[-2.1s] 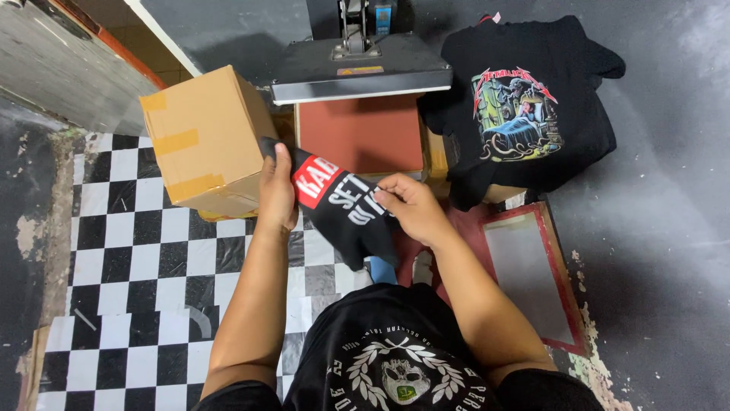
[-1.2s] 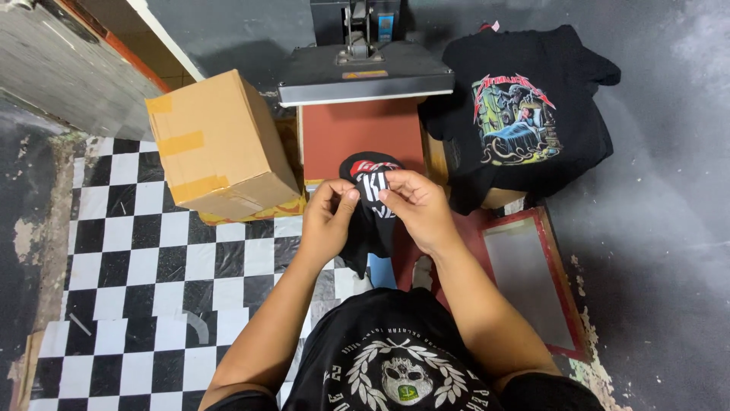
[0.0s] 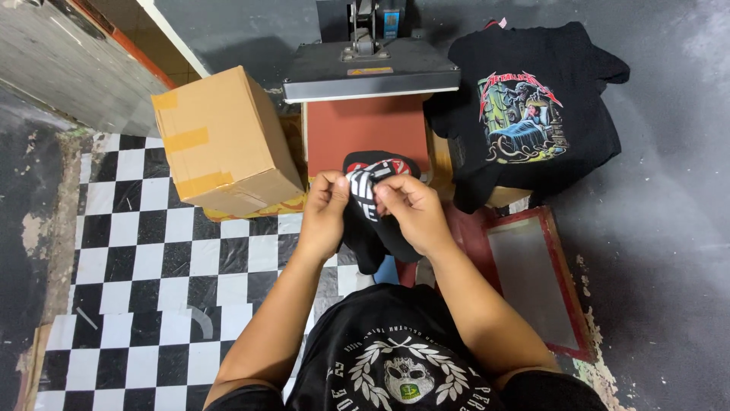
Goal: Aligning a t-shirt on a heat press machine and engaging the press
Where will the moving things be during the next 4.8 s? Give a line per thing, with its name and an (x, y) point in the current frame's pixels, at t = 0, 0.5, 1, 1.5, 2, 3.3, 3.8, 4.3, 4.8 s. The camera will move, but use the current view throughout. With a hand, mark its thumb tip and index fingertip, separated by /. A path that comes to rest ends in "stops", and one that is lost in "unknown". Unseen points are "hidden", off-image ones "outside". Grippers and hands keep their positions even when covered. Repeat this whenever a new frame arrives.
black t-shirt with red and white lettering: (370, 208) (352, 204) (358, 215) (345, 210) (360, 216) (368, 220) (368, 226) (365, 228) (362, 230)
left hand: (334, 179)/(342, 183) (306, 172)/(315, 175) (341, 192)/(332, 191) (294, 166)/(297, 181) (350, 197)/(338, 165) (356, 189)/(357, 193) (359, 194)/(361, 197) (356, 197)/(358, 199) (356, 198)/(357, 202)
right hand: (379, 190)/(376, 192) (380, 194)/(384, 191) (388, 185)/(388, 180) (389, 193)/(390, 195) (376, 200)/(371, 195) (387, 196)/(382, 195) (388, 199)/(384, 197) (378, 202)/(376, 202) (375, 203)/(372, 202)

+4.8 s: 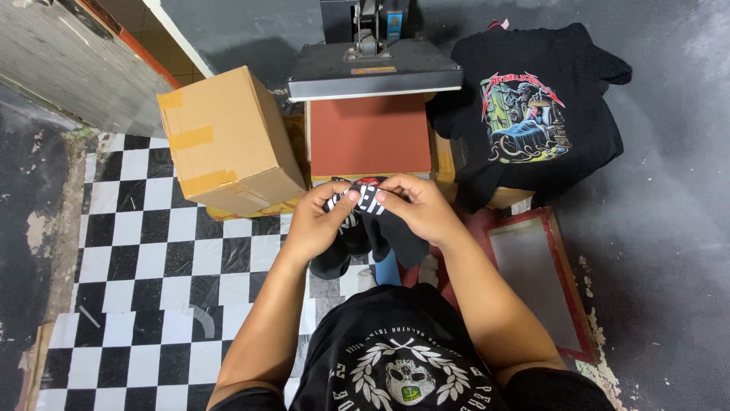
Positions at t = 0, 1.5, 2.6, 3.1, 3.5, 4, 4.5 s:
left hand: (357, 191)/(359, 195) (363, 195)/(355, 163) (339, 189)/(340, 186) (350, 189)/(349, 186) (358, 194)/(356, 189) (362, 194)/(358, 185) (363, 200)/(361, 193)
right hand: (377, 196)/(374, 195) (385, 188)/(383, 182) (385, 198)/(383, 186) (373, 197)/(370, 191) (375, 196)/(376, 190) (379, 192)/(379, 187) (378, 189)/(379, 183)

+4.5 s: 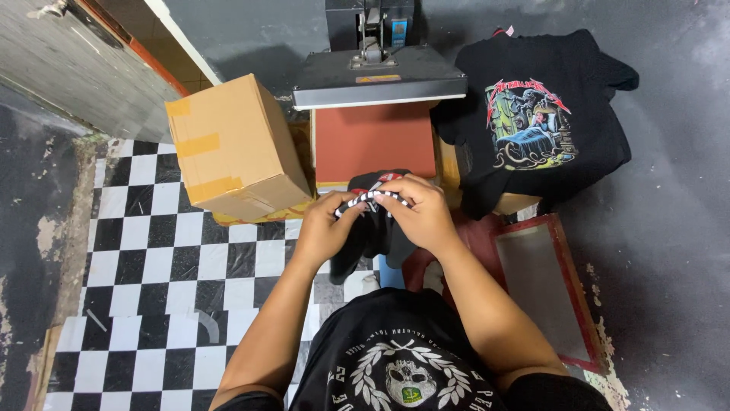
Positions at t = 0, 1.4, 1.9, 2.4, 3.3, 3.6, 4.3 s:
black t-shirt with red and white lettering: (370, 221) (379, 219) (397, 220) (413, 219) (409, 217) (407, 208) (404, 209)
left hand: (363, 207)/(361, 200) (330, 246)/(344, 231) (370, 196)/(379, 202) (384, 183)/(397, 187) (368, 189)/(374, 185) (373, 188)/(371, 180) (363, 200)/(350, 189)
right hand: (376, 196)/(378, 190) (404, 173)/(400, 162) (407, 171)/(404, 153) (421, 197)/(426, 169) (436, 219)/(425, 198) (438, 206)/(433, 183) (452, 179)/(451, 173)

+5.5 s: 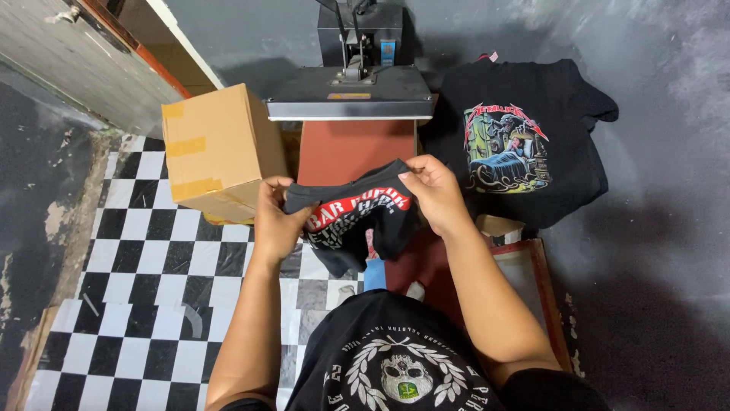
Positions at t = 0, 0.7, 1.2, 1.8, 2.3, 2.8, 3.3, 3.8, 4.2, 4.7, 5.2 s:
black t-shirt with red and white lettering: (354, 215) (350, 207) (341, 208) (350, 214) (356, 218) (351, 218) (351, 208) (353, 201) (353, 190) (355, 192) (365, 198)
left hand: (319, 204)/(292, 184) (308, 201)/(298, 194) (286, 183)/(279, 178) (340, 188)/(329, 158) (361, 181)/(360, 171) (352, 176)/(350, 168) (307, 182)/(306, 157) (308, 197)/(289, 173) (277, 173)/(284, 175) (281, 172)/(283, 171) (331, 201)/(317, 184)
right hand: (401, 173)/(401, 165) (409, 165)/(410, 159) (396, 174)/(401, 170) (371, 187)/(379, 180) (359, 201)/(369, 176) (371, 194)/(373, 186) (389, 170)/(387, 171) (420, 150)/(416, 149) (425, 147)/(420, 147) (435, 146)/(432, 148) (441, 144)/(438, 148)

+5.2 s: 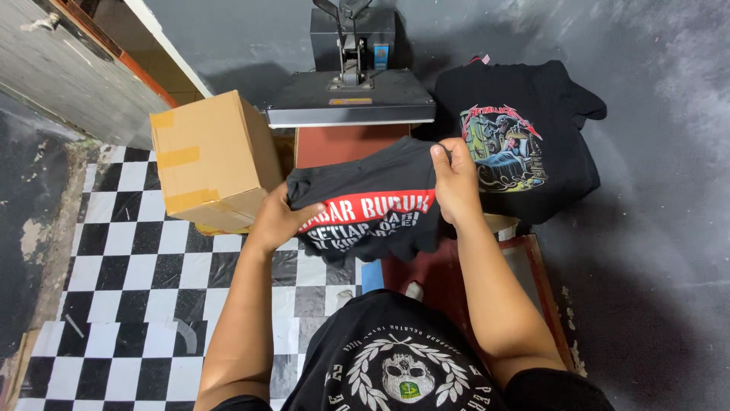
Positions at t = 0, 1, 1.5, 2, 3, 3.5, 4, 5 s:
black t-shirt with red and white lettering: (365, 203) (349, 207) (349, 211) (354, 212) (360, 217) (360, 209) (358, 206) (372, 232)
left hand: (330, 207)/(315, 191) (328, 175)/(338, 164) (314, 163)/(322, 157) (308, 179)/(299, 185) (329, 197)/(308, 196) (310, 176)/(312, 181) (300, 168)/(294, 172) (361, 200)/(361, 210)
right hand: (439, 147)/(436, 151) (399, 180)/(406, 171) (381, 195)/(378, 194) (389, 189)/(389, 195) (401, 183)/(400, 187) (398, 183)/(399, 189) (395, 183)/(398, 188) (385, 202)/(382, 199)

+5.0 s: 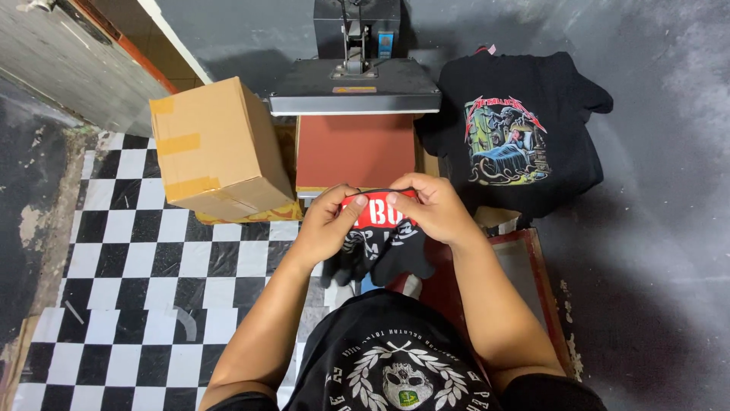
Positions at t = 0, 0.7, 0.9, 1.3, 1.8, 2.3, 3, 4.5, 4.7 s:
left hand: (363, 198)/(363, 208) (371, 209)/(371, 211) (372, 206)/(370, 211) (371, 206)/(369, 211) (372, 211)/(374, 208) (370, 210)/(373, 207) (372, 209)/(372, 208) (333, 192)/(337, 196) (328, 185)/(331, 192)
right hand: (388, 200)/(385, 196) (383, 209)/(381, 208) (386, 205)/(384, 207) (384, 207)/(384, 209) (385, 210)/(385, 211) (385, 209)/(385, 211) (380, 210)/(381, 214) (396, 202)/(396, 197) (396, 196)/(396, 192)

